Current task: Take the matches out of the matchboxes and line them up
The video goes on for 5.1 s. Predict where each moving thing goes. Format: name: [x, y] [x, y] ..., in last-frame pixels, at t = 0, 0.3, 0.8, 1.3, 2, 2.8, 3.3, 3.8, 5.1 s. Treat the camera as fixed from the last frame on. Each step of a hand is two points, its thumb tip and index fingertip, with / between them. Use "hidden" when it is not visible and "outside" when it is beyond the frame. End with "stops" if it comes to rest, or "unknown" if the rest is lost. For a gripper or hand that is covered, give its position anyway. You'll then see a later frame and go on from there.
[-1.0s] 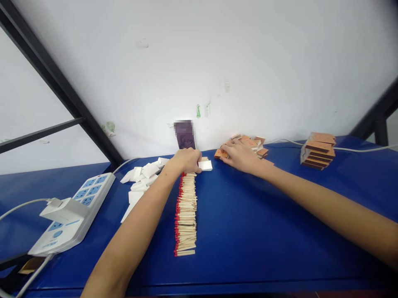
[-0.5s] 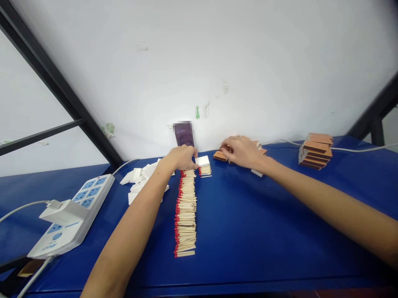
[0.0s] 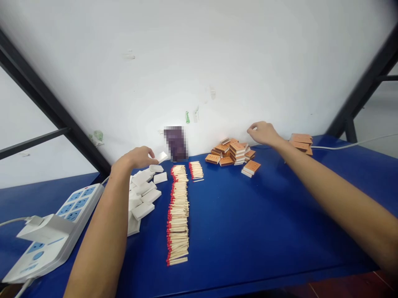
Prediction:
white matchbox tray: [162, 157] [156, 168] [156, 168] [156, 168] [156, 168] hidden hidden hidden hidden
orange matchbox sleeve: [252, 166] [252, 166] [252, 166] [252, 168] [251, 172] [230, 180] [197, 173] [199, 173] [199, 169]
white matchbox tray: hidden hidden hidden hidden hidden [223, 183] [187, 176] [189, 175] [192, 171]
left hand: [157, 164]/[153, 160] [152, 170]/[149, 164] [193, 172]/[189, 168] [195, 176]/[191, 173] [192, 181]/[186, 178] [187, 171]/[183, 173] [185, 169]/[182, 170] [191, 168]/[190, 170] [192, 175]/[196, 168]
right hand: [249, 130]/[248, 132] [247, 135]/[247, 137] [259, 156]/[252, 155] [255, 173]/[250, 167] [255, 177]/[253, 171] [232, 186]/[225, 175] [198, 178]/[193, 169] [202, 178]/[200, 171] [202, 174]/[199, 168]

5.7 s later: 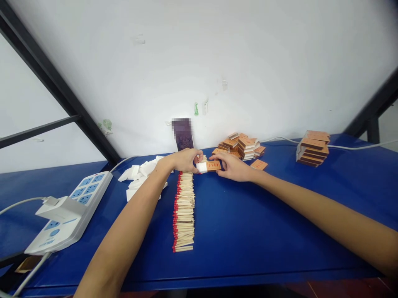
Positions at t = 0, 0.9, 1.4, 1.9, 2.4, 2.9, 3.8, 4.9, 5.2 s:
orange matchbox sleeve: [213, 166] [220, 160] stops
white matchbox tray: [202, 167] [203, 167] [174, 153] [150, 159] [150, 159] hidden hidden hidden hidden
orange matchbox sleeve: [259, 166] [259, 166] [259, 166] [259, 166] [258, 165] [242, 175] [206, 184] [208, 173] [210, 173]
white matchbox tray: hidden hidden hidden hidden hidden [234, 177] [198, 185] [200, 175] [201, 174]
left hand: [197, 173]/[199, 164] [196, 173]/[197, 164] [170, 160]/[169, 152] [153, 158]/[148, 154] [184, 146]/[170, 154] [174, 158]/[162, 170] [187, 167]/[187, 172] [200, 180]/[198, 170] [199, 179]/[197, 170]
right hand: [218, 171]/[210, 161] [223, 163]/[221, 163] [211, 181]/[209, 182] [215, 174]/[211, 175] [263, 164]/[259, 163] [244, 181]/[239, 172] [210, 182]/[205, 183] [213, 179]/[209, 172] [214, 178]/[210, 170]

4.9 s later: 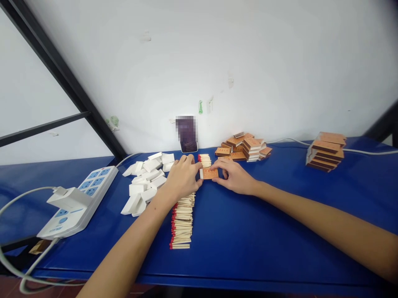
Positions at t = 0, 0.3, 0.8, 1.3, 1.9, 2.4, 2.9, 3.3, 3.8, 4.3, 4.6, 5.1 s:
orange matchbox sleeve: [210, 173] [212, 173] [225, 165] [229, 152] stops
white matchbox tray: [202, 174] [202, 173] [206, 173] [205, 172] [204, 170] [193, 159] [154, 151] [148, 149] [150, 165] [148, 173] [147, 177] [147, 177]
left hand: [201, 179]/[200, 169] [200, 178]/[199, 169] [200, 177]/[198, 169] [199, 177]/[198, 169] [198, 175]/[197, 167] [190, 166]/[186, 159] [153, 156]/[147, 153] [149, 155]/[145, 153] [149, 171]/[147, 164] [146, 180]/[145, 169] [143, 181]/[143, 170] [173, 167]/[177, 166]
right hand: [214, 179]/[211, 172] [216, 178]/[212, 170] [229, 171]/[228, 167] [234, 157]/[230, 154] [217, 189]/[208, 184] [215, 190]/[207, 182] [214, 177]/[201, 174] [208, 180]/[204, 182] [208, 177]/[208, 180] [208, 180]/[210, 181] [223, 175]/[222, 175] [334, 145]/[351, 129]

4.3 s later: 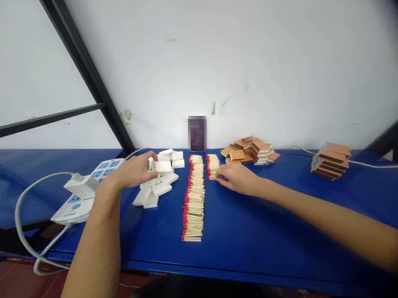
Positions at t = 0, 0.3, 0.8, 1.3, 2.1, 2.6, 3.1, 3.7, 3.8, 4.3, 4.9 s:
orange matchbox sleeve: [333, 155] [333, 155] [333, 155] [333, 155] [272, 164] [253, 171] [239, 168] [234, 169] [233, 169] [227, 168] [226, 170]
white matchbox tray: hidden hidden hidden hidden hidden hidden [226, 169] [220, 168] [220, 169] [216, 168] [215, 172]
orange matchbox: [331, 161] [331, 161] [331, 161] [330, 161] [272, 170] [256, 175] [256, 173] stops
stack of orange matchboxes: [328, 171] [328, 171] [328, 171] [326, 169] [275, 178] [264, 179] [272, 180] [286, 181] stops
left hand: [159, 173]/[157, 163] [156, 174]/[155, 164] [189, 162]/[192, 161] [201, 171]/[205, 173] [203, 173]/[207, 175] [202, 175]/[207, 176] [202, 171]/[207, 172] [192, 164]/[197, 167] [198, 168]/[201, 172] [202, 164]/[202, 165] [217, 177]/[214, 168]
right hand: [217, 178]/[218, 180] [233, 174]/[231, 175] [342, 153]/[359, 139] [311, 168]/[329, 154] [274, 185]/[262, 167] [259, 182]/[248, 172] [239, 172]/[234, 169] [229, 172]/[225, 169] [229, 173]/[224, 168] [229, 171]/[233, 170] [230, 170]/[228, 170]

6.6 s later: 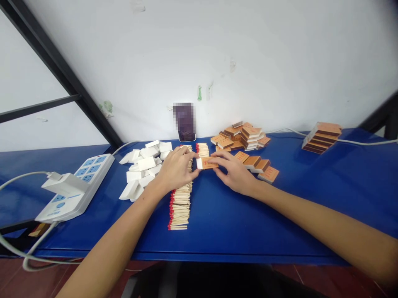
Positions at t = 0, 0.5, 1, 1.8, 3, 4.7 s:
orange matchbox sleeve: [210, 163] [216, 163] [228, 133] [230, 136] stops
white matchbox tray: [200, 164] [202, 165] [203, 165] [202, 158] [168, 156] [170, 158]
left hand: [199, 167]/[199, 158] [199, 170]/[198, 162] [198, 170]/[197, 162] [195, 163]/[194, 154] [155, 142]/[159, 143] [167, 147]/[170, 154]
right hand: [217, 168]/[207, 163] [223, 169]/[212, 164] [232, 141]/[229, 139] [219, 181]/[213, 183] unknown

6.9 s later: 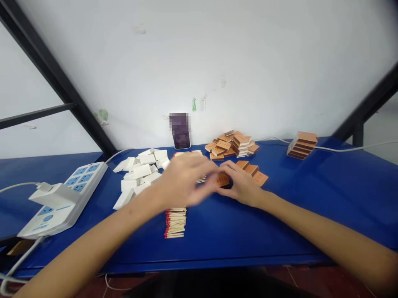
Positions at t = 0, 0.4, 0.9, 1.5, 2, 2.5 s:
orange matchbox: [222, 179] [211, 176] [211, 183] [206, 179] stops
left hand: [216, 177]/[219, 181] [188, 167]/[190, 170] [189, 170]/[189, 174] [191, 174]/[192, 172] [196, 182]/[196, 173] [195, 183]/[196, 173]
right hand: [214, 189]/[216, 177] [207, 185]/[206, 173] [211, 189]/[207, 183] [208, 176]/[204, 173] [210, 183]/[205, 173] [211, 184]/[205, 173]

